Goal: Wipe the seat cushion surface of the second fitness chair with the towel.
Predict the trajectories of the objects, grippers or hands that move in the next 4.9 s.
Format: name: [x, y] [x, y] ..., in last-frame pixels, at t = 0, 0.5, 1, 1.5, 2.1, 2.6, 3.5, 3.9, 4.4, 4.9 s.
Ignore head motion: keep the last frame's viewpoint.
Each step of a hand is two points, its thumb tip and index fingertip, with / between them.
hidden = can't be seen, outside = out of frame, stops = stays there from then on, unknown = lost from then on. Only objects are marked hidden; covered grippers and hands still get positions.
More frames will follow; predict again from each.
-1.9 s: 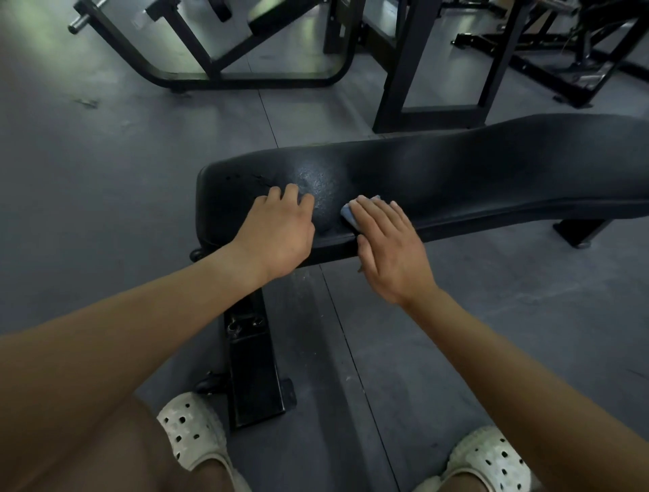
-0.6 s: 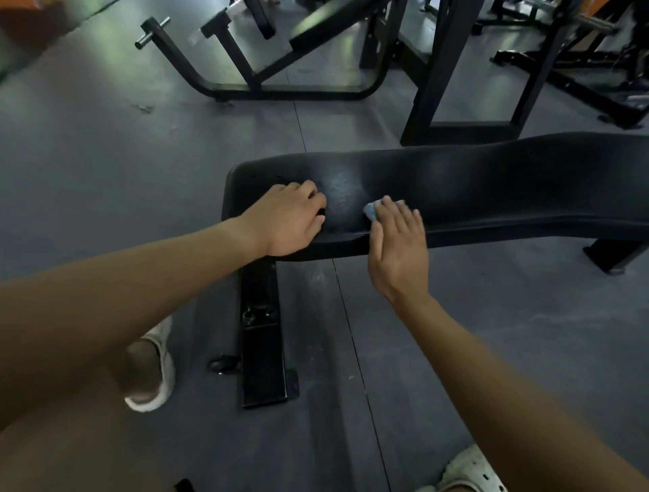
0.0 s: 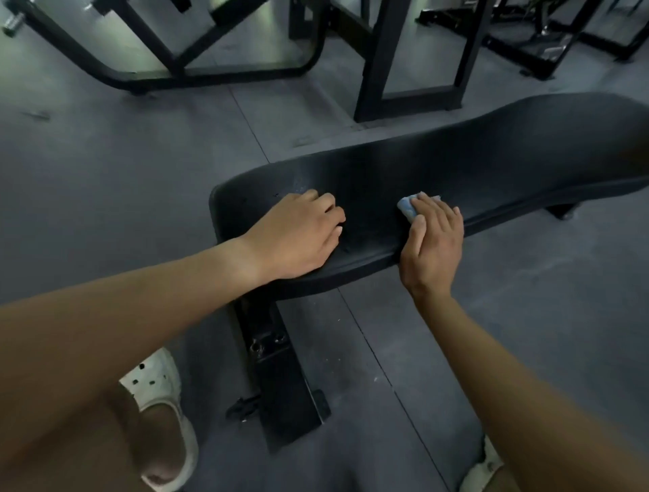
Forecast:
small blue towel: [409, 207] [344, 228] [280, 243] [296, 224] [280, 205] [311, 186] [263, 205] [349, 206] [318, 223] [244, 245]
left hand: [341, 224]/[340, 217] [321, 222]/[331, 218] [261, 226]/[280, 213] [234, 228]/[256, 213] [228, 228]/[251, 212] [214, 218]/[228, 199] [219, 220]/[228, 207] [226, 234]/[244, 220] [228, 237]/[246, 224] [227, 243]/[249, 226]
right hand: [426, 216]/[416, 200] [359, 244]/[354, 221] [281, 265]/[291, 236] [293, 239]/[313, 218] [275, 220]/[294, 196] [305, 194]/[326, 176] [268, 223]/[272, 194] [345, 226]/[360, 216] [320, 242]/[328, 215] [247, 268]/[259, 232]

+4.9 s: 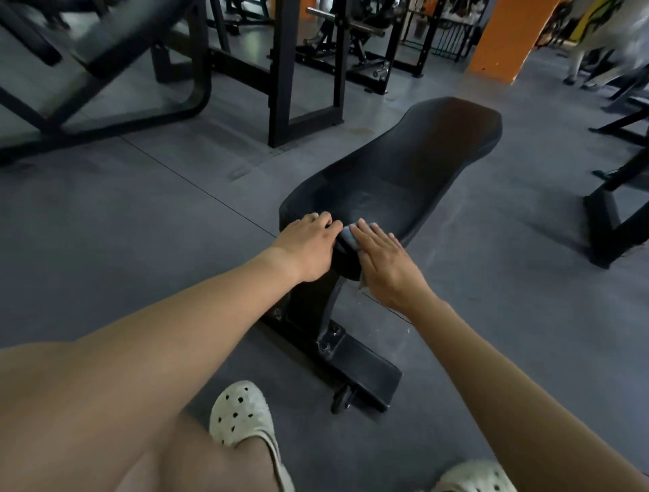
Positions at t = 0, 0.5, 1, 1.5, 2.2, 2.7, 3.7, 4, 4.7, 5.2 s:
small blue towel: [349, 237] [375, 195] [385, 185] [379, 209] [318, 219] [336, 231] [343, 225] [294, 194] [306, 183] [336, 189]
left hand: [333, 242]/[337, 226] [335, 216]/[328, 218] [330, 207]/[329, 207] [326, 208]/[337, 205] [313, 213]/[336, 205] [312, 213]/[335, 207] [303, 196]/[323, 207] [295, 183]/[309, 195] [305, 174]/[320, 180] [307, 174]/[324, 183]
right hand: [364, 250]/[353, 225] [383, 203]/[380, 189] [391, 193]/[391, 188] [381, 220]/[390, 205] [310, 234]/[332, 221] [321, 242]/[346, 233] [335, 233]/[351, 226] [284, 199]/[303, 196] [295, 180]/[320, 183] [326, 179]/[353, 193]

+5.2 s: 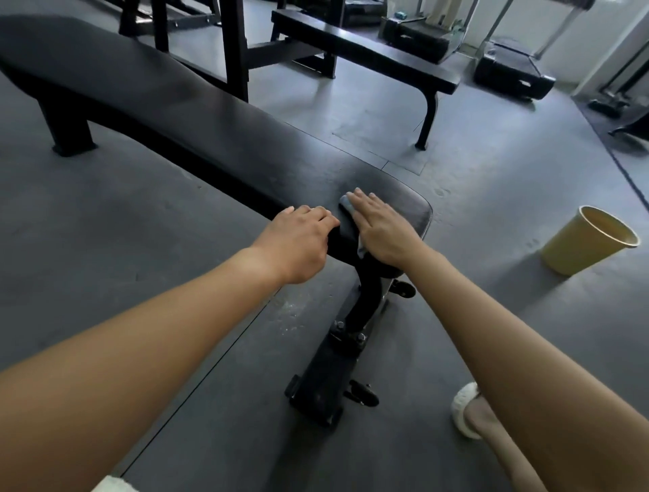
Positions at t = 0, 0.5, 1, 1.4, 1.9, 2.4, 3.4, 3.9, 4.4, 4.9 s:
small blue towel: [348, 207] [389, 225] [346, 223] [368, 231] [290, 193] [344, 220] [338, 221] [278, 194] [300, 198] [286, 191]
left hand: [324, 232]/[333, 219] [318, 249]/[335, 218] [309, 236]/[329, 222] [294, 229]/[311, 215] [257, 212]/[274, 193] [247, 211]/[275, 187] [248, 215]/[273, 197] [244, 212]/[270, 193] [208, 204]/[233, 169] [212, 168]/[215, 159]
right hand: [350, 209]/[345, 195] [397, 237]/[392, 223] [354, 240]/[359, 216] [366, 247]/[382, 227] [285, 206]/[305, 187] [342, 240]/[356, 215] [335, 245]/[353, 218] [283, 227]/[294, 186] [291, 219]/[317, 193] [280, 206]/[296, 186]

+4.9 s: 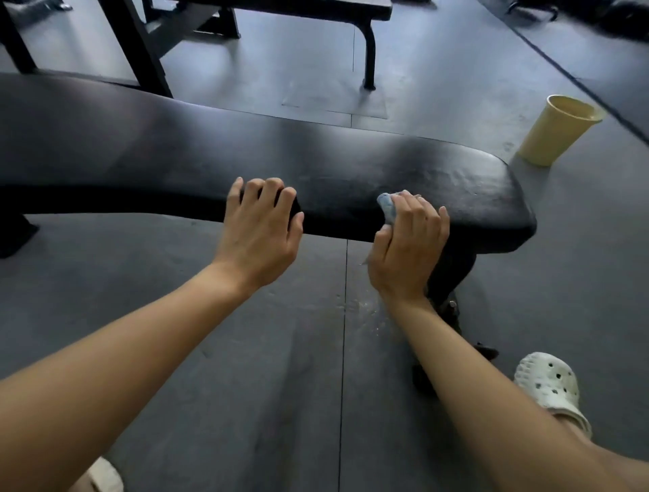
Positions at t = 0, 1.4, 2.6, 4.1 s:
small blue towel: [387, 207] [326, 208] [293, 192] [218, 179]
left hand: [297, 215]/[287, 202] [233, 224]/[241, 192] [210, 218]/[220, 185] [123, 210]/[143, 167]
right hand: [391, 227]/[396, 198] [337, 239]/[343, 190] [296, 217]/[309, 179] [212, 205]/[235, 168]

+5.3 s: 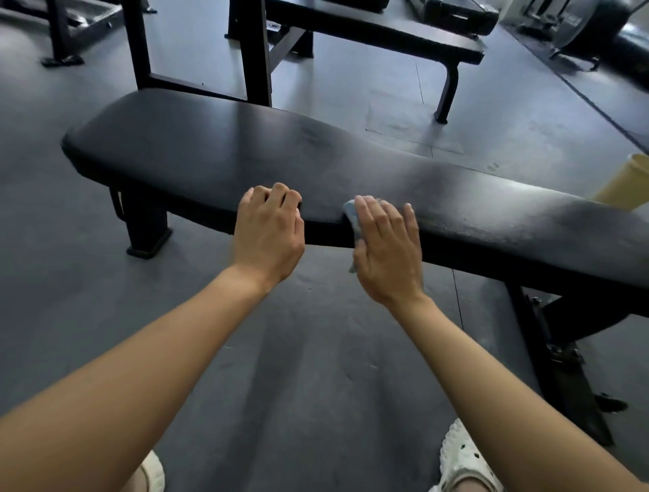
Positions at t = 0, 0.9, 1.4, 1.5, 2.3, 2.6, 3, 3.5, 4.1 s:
small blue towel: [352, 216] [337, 209] [212, 194] [222, 196] [317, 228] [363, 227] [307, 220] [293, 203] [220, 198]
left hand: [290, 211]/[291, 208] [256, 211]/[256, 198] [189, 196]/[193, 188] [189, 197]/[192, 186] [256, 219]/[247, 205] [256, 221]/[247, 210] [255, 221]/[248, 211] [247, 219]/[248, 202] [147, 204]/[142, 178]
right hand: [363, 241]/[366, 200] [344, 234]/[349, 200] [218, 216]/[218, 173] [232, 216]/[228, 176] [340, 246]/[324, 203] [372, 242]/[377, 205] [315, 232]/[313, 196] [299, 214]/[306, 190] [222, 212]/[234, 182]

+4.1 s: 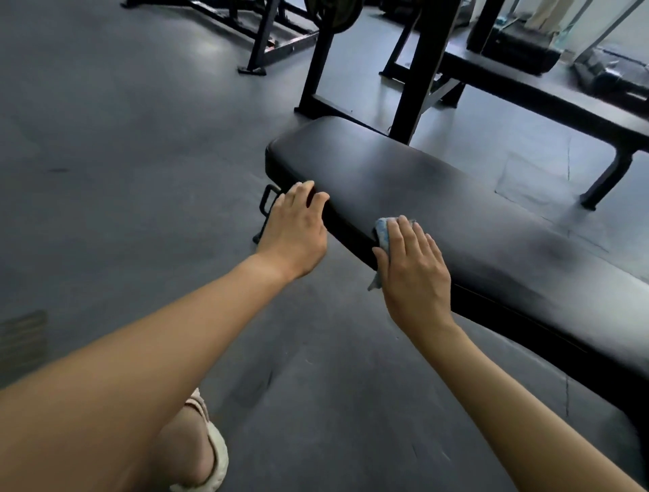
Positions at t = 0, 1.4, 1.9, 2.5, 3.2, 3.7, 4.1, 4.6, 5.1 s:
small blue towel: [381, 236] [319, 199] [285, 158] [281, 148] [315, 156] [338, 178] [345, 183] [396, 221] [404, 236]
left hand: [318, 221]/[320, 196] [277, 195]/[299, 165] [265, 174]/[275, 149] [250, 178]/[261, 146] [276, 180]/[278, 160] [301, 175]/[290, 163] [336, 187]/[321, 177] [370, 213]/[353, 199] [374, 230]/[359, 216]
right hand: [380, 250]/[398, 225] [319, 219]/[327, 174] [276, 178]/[294, 139] [263, 157]/[291, 128] [308, 157]/[327, 142] [337, 181]/[345, 160] [346, 188]/[353, 164] [403, 226]/[398, 197] [413, 244]/[406, 211]

